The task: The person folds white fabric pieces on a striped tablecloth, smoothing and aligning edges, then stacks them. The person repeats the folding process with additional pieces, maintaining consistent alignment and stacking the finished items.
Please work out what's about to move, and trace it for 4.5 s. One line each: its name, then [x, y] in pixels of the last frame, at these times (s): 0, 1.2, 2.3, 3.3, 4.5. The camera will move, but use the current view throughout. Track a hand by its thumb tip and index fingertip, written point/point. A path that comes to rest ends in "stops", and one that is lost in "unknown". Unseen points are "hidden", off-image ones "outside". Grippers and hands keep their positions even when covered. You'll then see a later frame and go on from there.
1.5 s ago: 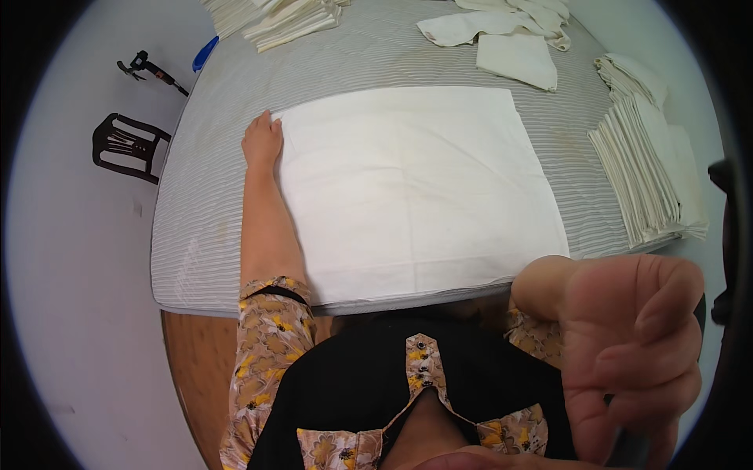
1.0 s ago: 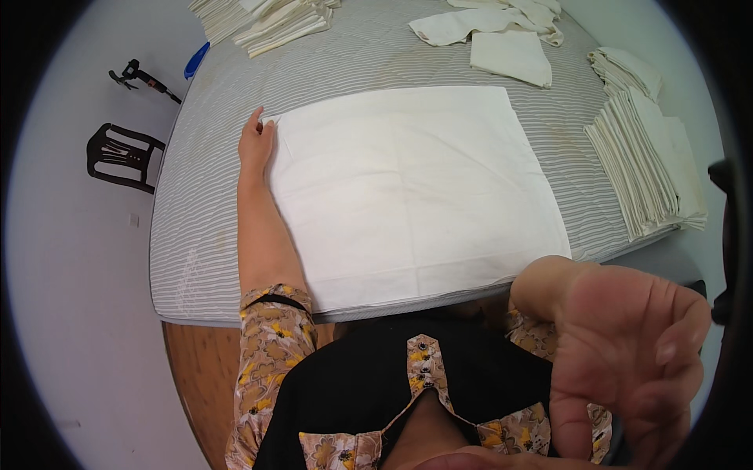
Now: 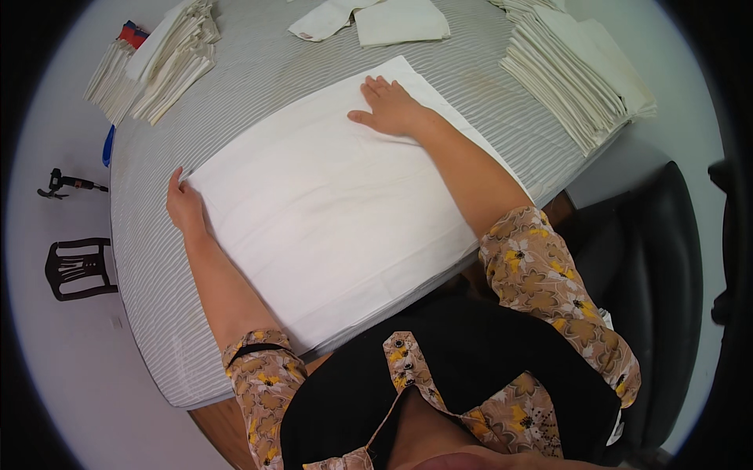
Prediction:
white rectangular cloth: [351, 197] [336, 195] [336, 204] [332, 198] [337, 188]
left hand: [181, 186]/[179, 170] [339, 163]/[337, 132] unknown
right hand: [348, 115]/[363, 84] [386, 55]/[396, 54] [396, 48]/[394, 45] [399, 44]/[400, 45] [320, 135]/[327, 99]

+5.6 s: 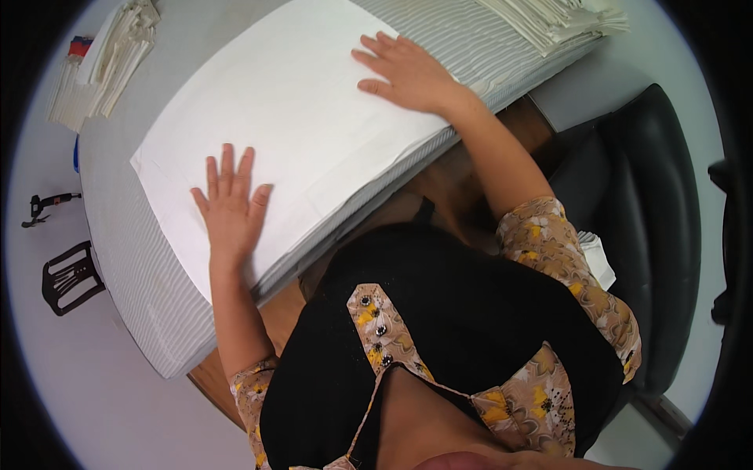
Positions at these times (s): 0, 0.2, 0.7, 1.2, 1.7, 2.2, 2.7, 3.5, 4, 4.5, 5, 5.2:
white rectangular cloth: [288, 135] [287, 148] [293, 137] [275, 161] [260, 172] [266, 159] [261, 148] [273, 157] [252, 138] [271, 150] stops
left hand: [269, 186]/[248, 154] [234, 209]/[214, 185] [199, 225]/[184, 205] [196, 270]/[178, 256] [221, 306]/[207, 288] [231, 301]/[224, 285] [184, 278]/[189, 273] [175, 315]/[180, 311] [130, 244]/[139, 241] [164, 218]/[153, 211] [165, 227]/[147, 212] [165, 227]/[148, 209]
right hand: [360, 87]/[357, 52] [368, 90]/[371, 54] [337, 202]/[316, 155] [428, 141]/[426, 105] [381, 190]/[353, 157] [383, 196]/[353, 155] [402, 165]/[369, 133] [488, 88]/[481, 81] outside [359, 11]/[358, 12] [358, 17]/[358, 17] [359, 20]/[360, 10]

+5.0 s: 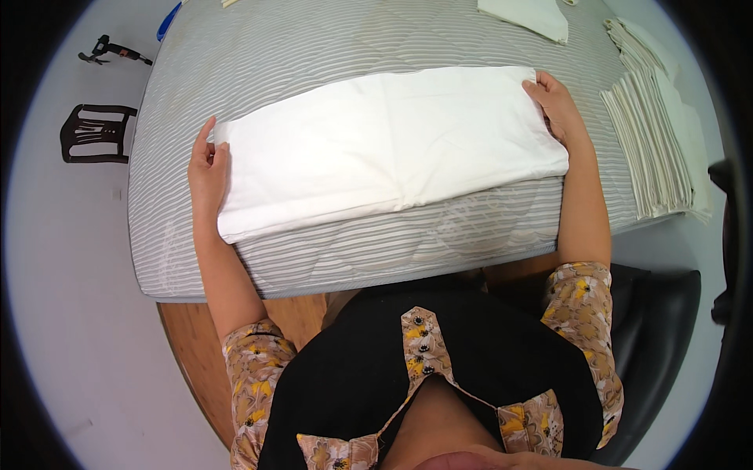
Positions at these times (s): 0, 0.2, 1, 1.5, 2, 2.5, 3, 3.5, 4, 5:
white rectangular cloth: [388, 145] [387, 144] [389, 147] [387, 147] [380, 147] [394, 143] [380, 142] [375, 150] [368, 151] [372, 142]
left hand: [225, 147]/[214, 120] [226, 147]/[217, 118] [223, 160]/[234, 139] [224, 162]/[234, 140] [354, 157]/[366, 129] [310, 190]/[316, 156] [276, 200]/[273, 171] [334, 209]/[332, 209] [237, 213]/[224, 209] [233, 212]/[232, 192]
right hand: [522, 82]/[518, 79] [523, 86]/[523, 75] [526, 96]/[528, 93] [523, 97]/[519, 92] [401, 154]/[393, 132] [479, 175]/[490, 137] [512, 169]/[527, 139] [419, 195]/[416, 190] [387, 197]/[395, 192] [279, 188]/[267, 165]

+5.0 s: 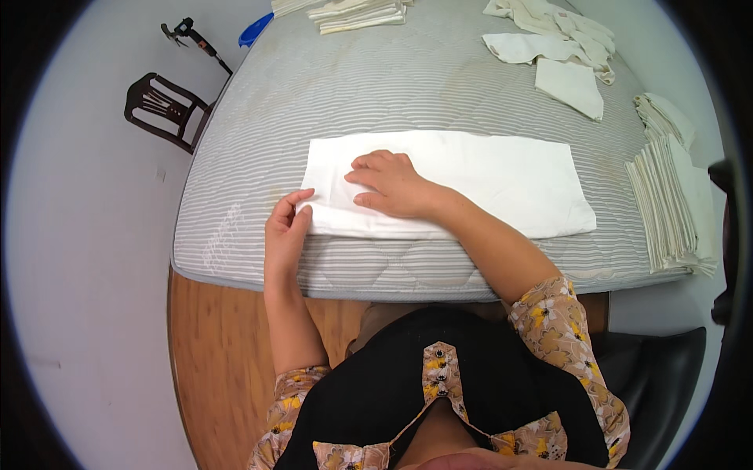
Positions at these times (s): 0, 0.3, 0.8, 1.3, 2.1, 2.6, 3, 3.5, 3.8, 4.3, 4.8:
white rectangular cloth: [447, 181] [448, 182] [449, 182] [454, 183] [454, 186] [459, 186] [464, 183] [474, 182] [474, 184] stops
left hand: [311, 210]/[314, 193] [319, 219]/[322, 203] [320, 224]/[322, 219] [341, 212]/[347, 184] [373, 205]/[359, 173] [368, 202]/[351, 168] [456, 201]/[462, 172] [489, 209]/[487, 174] [532, 220]/[532, 185] [532, 222]/[534, 189] [534, 230]/[547, 210]
right hand: [359, 201]/[351, 180] [365, 199]/[352, 179] [360, 208]/[352, 178] [362, 227]/[351, 182] [432, 218]/[435, 175] [480, 197]/[497, 160] [475, 208]/[482, 169] [580, 208]/[581, 209] [576, 203]/[580, 197] [575, 207]/[572, 201] [581, 210]/[579, 207]

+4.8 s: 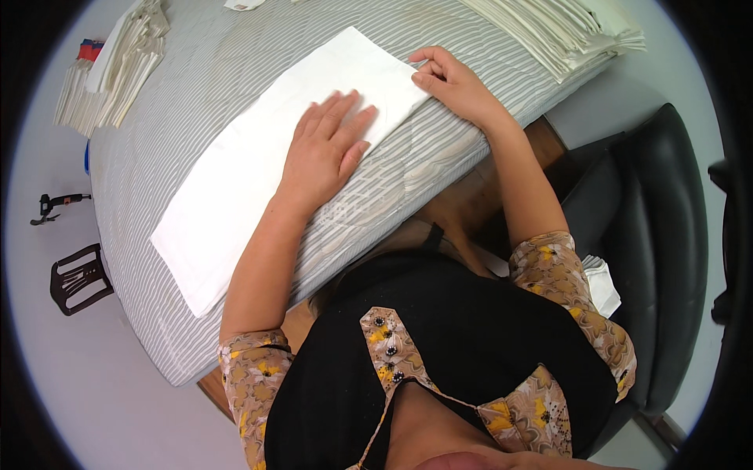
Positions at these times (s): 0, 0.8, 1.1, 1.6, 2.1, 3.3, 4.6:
white rectangular cloth: [280, 153] [281, 149] [278, 149] [278, 146] [278, 146] [271, 167] [276, 156]
left hand: [366, 144]/[366, 113] [381, 139]/[368, 138] [382, 137]/[369, 136] [377, 139]/[365, 134] [377, 132]/[378, 115] [326, 150]/[315, 118] [213, 190]/[195, 175]
right hand: [413, 78]/[411, 76] [418, 83]/[429, 89] [413, 90]/[424, 92] [413, 90]/[419, 90] [416, 91]/[426, 96] [407, 108]/[394, 94] [286, 131]/[280, 87]

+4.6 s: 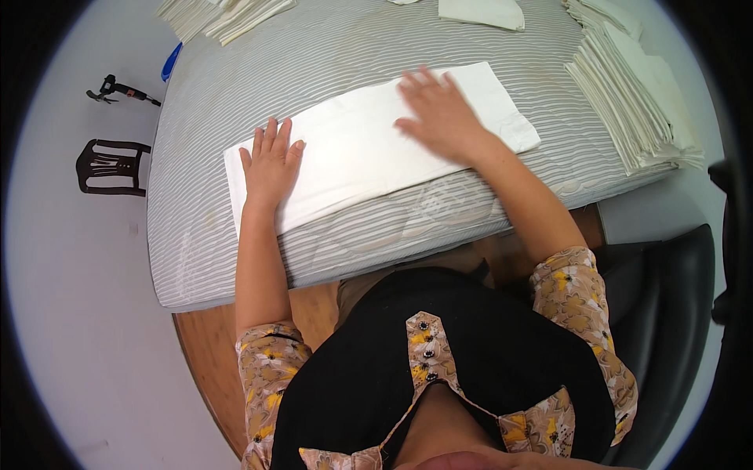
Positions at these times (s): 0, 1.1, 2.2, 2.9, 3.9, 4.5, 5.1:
white rectangular cloth: [376, 141] [378, 142] [439, 93] [451, 123] [434, 130] [432, 134] [422, 134]
left hand: [301, 143]/[286, 123] [241, 194]/[237, 167] [361, 59]/[380, 72] [387, 90]/[392, 83] [363, 104]/[363, 95] [368, 114]/[342, 98] [362, 102]/[350, 98]
right hand: [400, 122]/[407, 83] [359, 131]/[359, 92] [475, 70]/[455, 52] [407, 213]/[410, 190] [394, 206]/[389, 197] [466, 91]/[480, 74] [454, 82]/[457, 72]

